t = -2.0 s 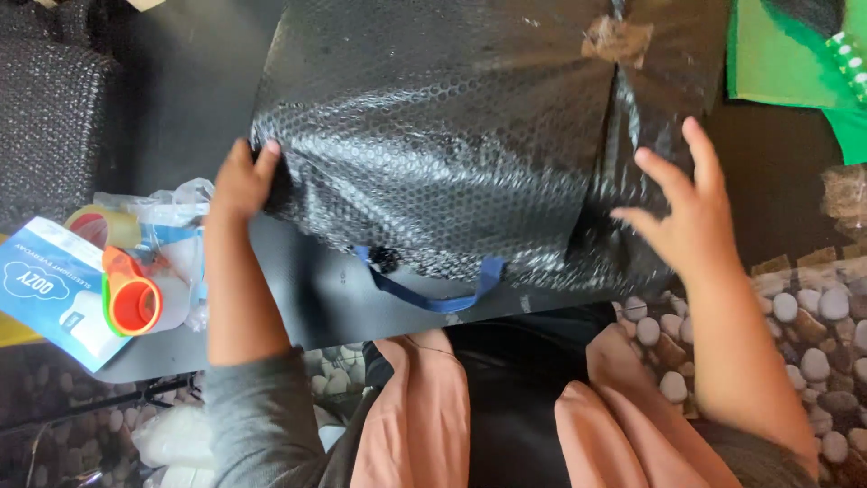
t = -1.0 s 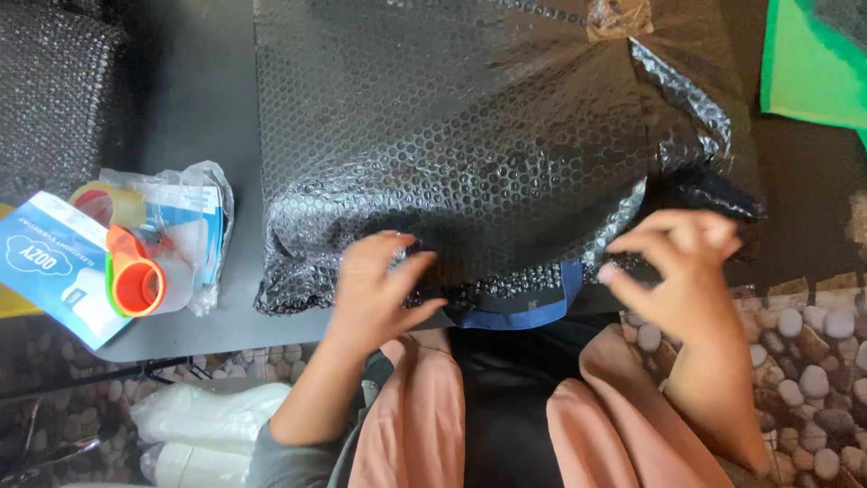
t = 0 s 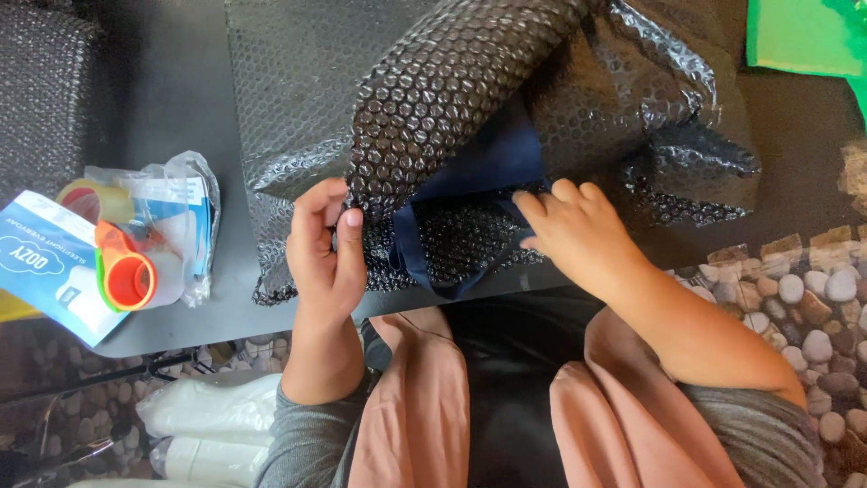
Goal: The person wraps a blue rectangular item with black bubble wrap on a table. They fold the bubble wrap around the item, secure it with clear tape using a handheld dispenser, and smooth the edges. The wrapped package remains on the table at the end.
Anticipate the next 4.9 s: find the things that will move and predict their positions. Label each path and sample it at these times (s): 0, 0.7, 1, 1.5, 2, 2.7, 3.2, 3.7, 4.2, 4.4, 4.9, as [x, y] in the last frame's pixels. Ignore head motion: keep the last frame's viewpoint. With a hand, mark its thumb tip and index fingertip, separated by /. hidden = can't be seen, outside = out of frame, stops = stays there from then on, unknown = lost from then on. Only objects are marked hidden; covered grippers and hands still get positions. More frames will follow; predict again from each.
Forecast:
black bubble wrap package: [474, 136] [465, 126] [472, 125] [467, 134] [457, 137] [469, 130] [466, 131] [469, 142] [475, 142] [473, 131] [463, 103]
blue bag with handles: [481, 169] [479, 146] [540, 152] [550, 153] [550, 153] hidden hidden hidden hidden hidden hidden
left hand: [344, 209]/[344, 187] [369, 175]/[363, 192] [426, 226]/[433, 227] [456, 241]/[445, 207] [444, 224]/[439, 232] [469, 243]/[493, 230] [457, 253]/[495, 243] [461, 232]/[482, 222] [459, 288]/[471, 231] [453, 255]/[457, 240] [433, 173]/[437, 172]
right hand: [530, 240]/[525, 202] [497, 66]/[514, 38] [545, 76]/[553, 44] [567, 224]/[571, 203] [617, 244]/[629, 244] [533, 233]/[531, 220] [596, 164]/[567, 172] [548, 230]/[531, 216] [482, 244]/[491, 185] [460, 249]/[487, 181] [485, 224]/[499, 180]

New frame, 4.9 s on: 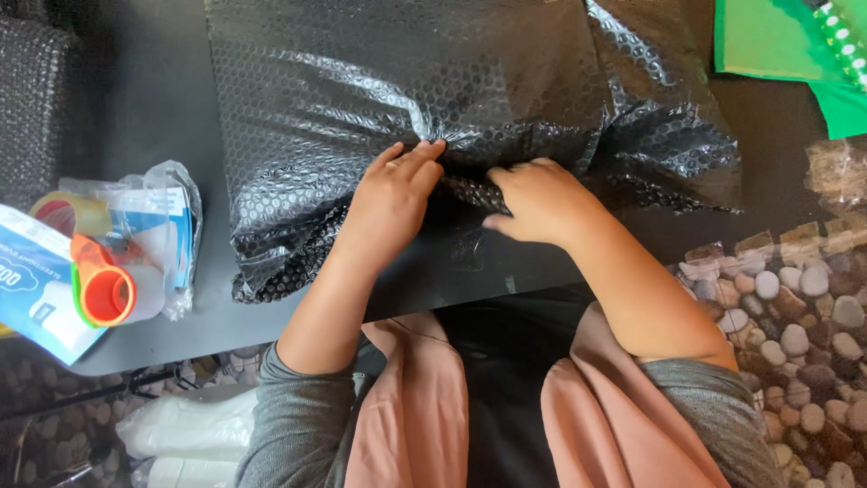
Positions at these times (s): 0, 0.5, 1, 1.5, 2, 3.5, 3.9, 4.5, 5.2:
black bubble wrap package: [461, 108] [459, 96] [462, 89] [472, 78] [462, 82] [455, 64] [452, 69] [442, 60] [453, 62]
left hand: [433, 176]/[437, 176] [417, 144]/[426, 142] [427, 141]/[431, 140] [425, 190]/[404, 163] [437, 167]/[436, 135] [469, 178]/[447, 152] [469, 184]/[448, 155] [461, 178]/[445, 153] [471, 186]/[443, 184]
right hand: [484, 226]/[495, 183] [501, 130]/[505, 116] [443, 220]/[440, 167] [465, 186]/[450, 120] [465, 181]/[462, 94] unknown

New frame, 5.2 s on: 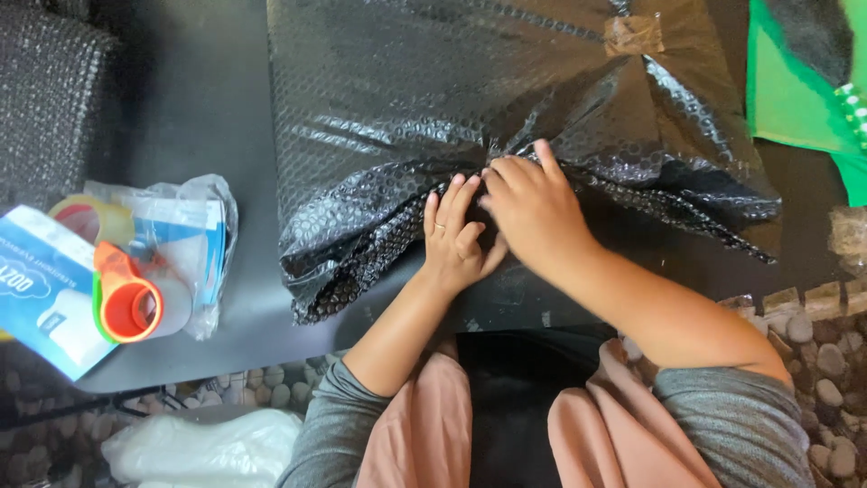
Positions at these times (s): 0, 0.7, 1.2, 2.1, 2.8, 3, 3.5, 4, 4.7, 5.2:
black bubble wrap package: [501, 115] [519, 136] [509, 152] [485, 167] [493, 168] [496, 168] [496, 158] [514, 145] [481, 127] [482, 128]
left hand: [506, 233]/[481, 230] [329, 314]/[310, 291] [402, 341]/[364, 320] [372, 361]/[379, 334] [418, 311]/[422, 283] [410, 302]/[420, 283] [397, 302]/[369, 281] [373, 256]/[356, 237] [377, 255]/[372, 238] [380, 257]/[374, 240]
right hand: [478, 208]/[483, 173] [494, 227]/[513, 173] [430, 315]/[409, 316] [449, 304]/[401, 279] [444, 325]/[445, 337] [422, 326]/[431, 336] [375, 266]/[370, 262] [365, 249]/[375, 193] outside outside

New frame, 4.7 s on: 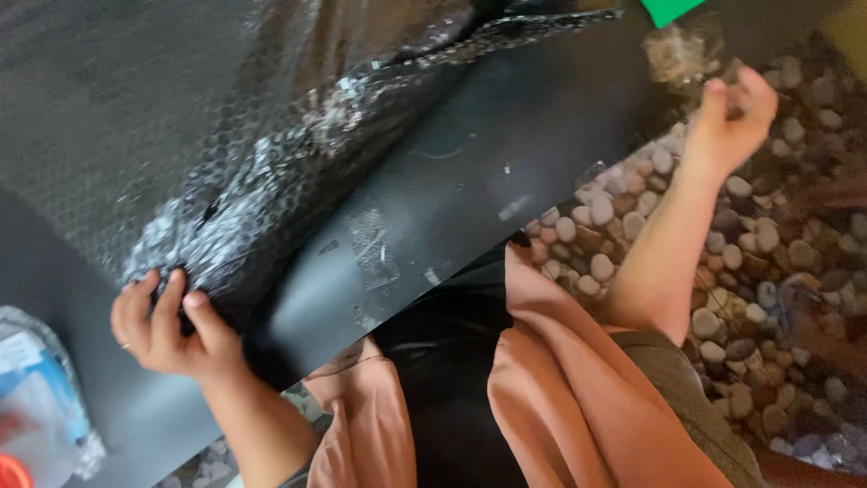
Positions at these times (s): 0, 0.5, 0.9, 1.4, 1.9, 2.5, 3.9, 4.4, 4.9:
black bubble wrap package: [230, 95] [238, 94] [285, 106] [236, 111] [239, 89] [249, 72] [198, 194] [190, 202] [144, 209]
piece of clear tape: [727, 75] [737, 77] [602, 71] [181, 274] [191, 261] outside stops
left hand: [187, 294]/[179, 275] [194, 292]/[186, 275] [191, 307]/[188, 289] [188, 316]/[175, 297] [203, 307]/[185, 290] [276, 286]/[220, 268] [387, 278]/[393, 274] [396, 333]/[393, 336] [397, 250]/[392, 249]
right hand: [715, 86]/[738, 74] [753, 82]/[755, 78] [633, 75]/[628, 78] [175, 286]/[170, 274] [199, 284]/[134, 266] [336, 211]/[323, 161] [448, 271]/[432, 265] [423, 278]/[369, 249] [403, 277]/[418, 218]

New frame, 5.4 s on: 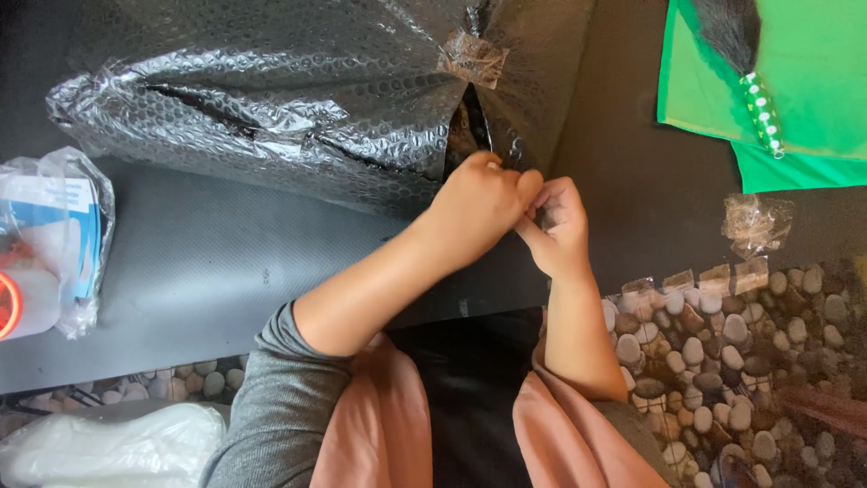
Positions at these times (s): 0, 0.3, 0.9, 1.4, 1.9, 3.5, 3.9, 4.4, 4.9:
black bubble wrap package: [339, 88] [341, 89] [372, 97] [408, 101] [349, 93] [372, 75] [377, 73] [356, 82] [359, 56]
piece of clear tape: hidden hidden hidden [775, 275] [696, 229] [539, 183] [457, 237] stops
left hand: [523, 196]/[529, 188] [523, 258]/[527, 224] [553, 265]/[535, 200] [553, 261]/[536, 199] [551, 247]/[537, 194] [460, 285]/[463, 274] [457, 267]/[429, 202] [356, 253]/[345, 228] [353, 206]/[346, 186]
right hand: [510, 214]/[535, 205] [514, 211]/[536, 203] [806, 284]/[811, 278] [778, 280]/[780, 280] [700, 239]/[704, 242] [493, 209]/[522, 146] [508, 235]/[555, 175] [573, 157]/[596, 126] [580, 10]/[566, 10]

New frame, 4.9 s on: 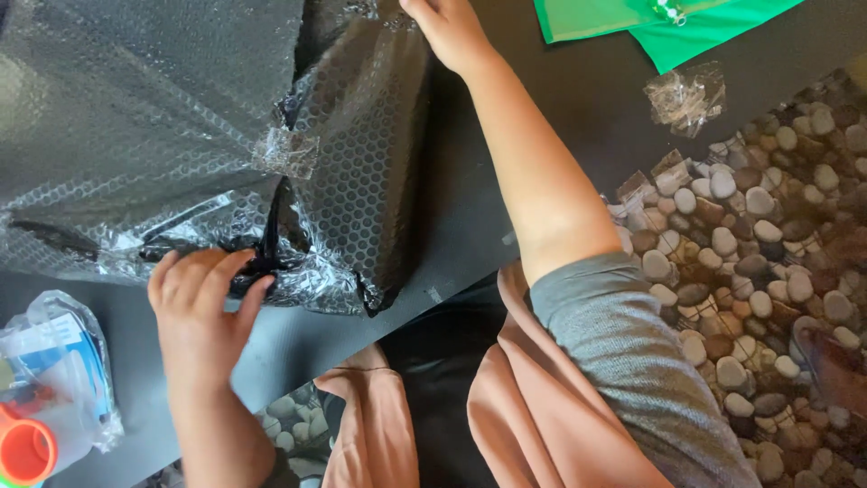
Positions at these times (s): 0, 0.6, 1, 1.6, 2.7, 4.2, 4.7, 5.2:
black bubble wrap package: [210, 142] [249, 158] [264, 166] [220, 188] [231, 181] [221, 182] [228, 177] [221, 163]
left hand: [268, 277]/[250, 263] [252, 347]/[237, 334] [300, 327]/[266, 300] [141, 317]/[115, 294] [268, 257]/[275, 243] [259, 256]/[268, 246] [275, 251]/[279, 238] [354, 276]/[306, 233]
right hand: outside/[404, 1] [451, 177]/[484, 193] [352, 429]/[302, 404] [388, 218]/[374, 198] [331, 239]/[311, 230] [322, 225]/[311, 220] [361, 294]/[330, 260] [338, 243]/[335, 238]

